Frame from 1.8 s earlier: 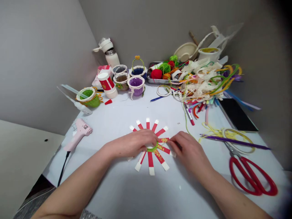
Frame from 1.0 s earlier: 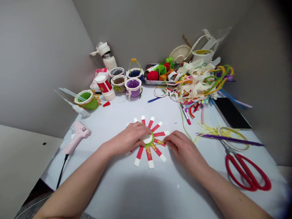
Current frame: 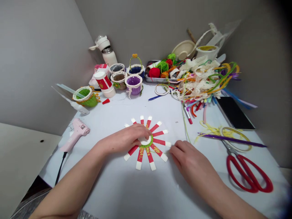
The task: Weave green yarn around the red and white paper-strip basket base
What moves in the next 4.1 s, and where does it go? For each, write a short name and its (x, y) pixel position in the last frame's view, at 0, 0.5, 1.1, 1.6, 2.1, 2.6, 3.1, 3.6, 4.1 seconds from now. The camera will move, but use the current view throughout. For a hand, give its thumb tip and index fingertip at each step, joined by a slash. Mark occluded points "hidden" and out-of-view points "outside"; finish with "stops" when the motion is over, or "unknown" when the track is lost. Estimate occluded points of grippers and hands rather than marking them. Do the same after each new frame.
green yarn strand: (186, 129) (185, 124) (185, 124) (184, 134) (182, 126) (182, 122) (181, 123) (181, 134) (180, 120)
left hand: (140, 140)/(150, 144) (148, 149)/(154, 146) (141, 139)/(153, 136) (140, 139)/(150, 141) (143, 140)/(152, 144) (149, 150)/(155, 143) (143, 140)/(153, 138) (140, 140)/(151, 141) (145, 142)/(154, 148)
right hand: (175, 153)/(172, 159) (165, 134)/(166, 140) (169, 140)/(163, 141) (178, 165)/(171, 172) (169, 147)/(169, 153) (165, 137)/(166, 142) (169, 141)/(163, 143) (174, 167)/(169, 176) (166, 139)/(167, 144)

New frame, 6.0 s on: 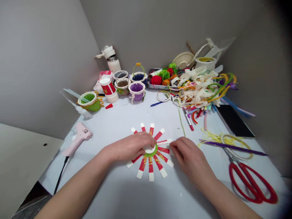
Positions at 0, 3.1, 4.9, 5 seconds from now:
green yarn strand: (182, 125) (173, 105) hidden hidden
left hand: (144, 149)/(156, 152) (152, 160)/(156, 154) stops
right hand: (172, 146)/(170, 150) (178, 49)/(181, 51) unknown

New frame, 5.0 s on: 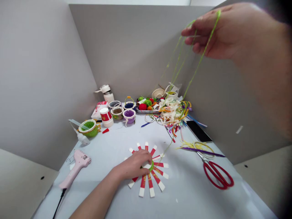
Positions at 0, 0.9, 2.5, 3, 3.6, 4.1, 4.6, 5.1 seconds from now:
red and white paper-strip basket base: (146, 167) (147, 167) (147, 167) (148, 167) (147, 167) (147, 166) (144, 160) (144, 159)
green yarn strand: (197, 68) (155, 143) (154, 139) (154, 139) (154, 139) (161, 129) (166, 128) (164, 129)
tangle of white ribbons and colorful pipe cleaners: (174, 113) (174, 113) (180, 112) (180, 113) stops
left hand: (148, 173)/(150, 167) (148, 171)/(150, 168) (147, 172)/(151, 168) (149, 172)/(151, 168) (148, 172)/(151, 167) (148, 171)/(151, 168) (143, 164)/(150, 160) (143, 162)/(148, 158)
right hand: (195, 27)/(193, 32) (159, 121)/(159, 121) (171, 108)/(172, 103) (174, 101)/(176, 97) (171, 109)/(173, 107) (165, 124)/(162, 124) (158, 158)/(155, 157) (157, 156)/(158, 161)

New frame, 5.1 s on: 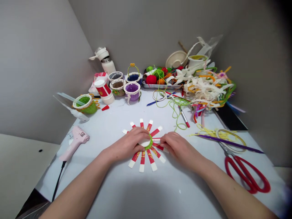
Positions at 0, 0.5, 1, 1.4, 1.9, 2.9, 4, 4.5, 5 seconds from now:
left hand: (144, 146)/(151, 143) (138, 143)/(148, 145) (138, 143)/(147, 145) (136, 145)/(148, 147) (146, 147)/(148, 145) (136, 144)/(145, 143) (145, 146)/(149, 141) (136, 143)/(146, 143) (137, 143)/(146, 143)
right hand: (162, 142)/(163, 148) (163, 152)/(161, 158) (167, 171)/(164, 179) (161, 147)/(162, 152) (163, 139)/(163, 144) (165, 170)/(164, 181) (164, 140)/(160, 143) (162, 161)/(161, 168) (170, 159)/(169, 168)

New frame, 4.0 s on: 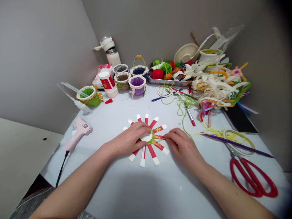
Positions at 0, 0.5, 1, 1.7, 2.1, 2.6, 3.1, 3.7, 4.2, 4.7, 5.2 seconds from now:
green yarn strand: (183, 105) (182, 107) (182, 107) (182, 107) (183, 107) (183, 109) (183, 110) (183, 109) (185, 109) (184, 113) (184, 113)
left hand: (148, 142)/(152, 137) (139, 138)/(150, 139) (140, 138)/(149, 139) (152, 150)/(155, 143) (146, 142)/(152, 137) (137, 140)/(150, 140) (139, 140)/(151, 141) (144, 147)/(155, 146) (146, 141)/(152, 135) (139, 139)/(148, 139) (139, 139)/(148, 141)
right hand: (168, 137)/(164, 139) (165, 157)/(163, 164) (173, 156)/(172, 165) (166, 137)/(166, 141) (169, 139)/(165, 140) (170, 161)/(168, 170) (175, 154)/(172, 160) (168, 137)/(167, 141) (171, 138)/(165, 140) (169, 161)/(168, 170) (172, 154)/(171, 164)

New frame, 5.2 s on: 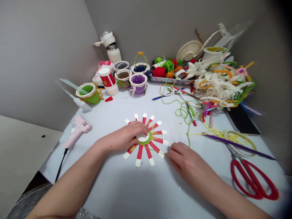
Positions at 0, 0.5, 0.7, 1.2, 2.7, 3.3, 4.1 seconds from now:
green yarn strand: (185, 113) (185, 116) (186, 116) (186, 118) (187, 119) stops
left hand: (138, 138)/(148, 140) (137, 140)/(149, 142) (138, 139)/(148, 141) (137, 140)/(148, 142) (140, 142)/(148, 142) (140, 143)/(149, 143) (146, 144)/(152, 136)
right hand: (172, 154)/(171, 163) (171, 170)/(165, 177) (171, 170)/(167, 179) (169, 155)/(168, 161) (170, 165)/(167, 175) (166, 146)/(167, 151) (168, 138)/(165, 141)

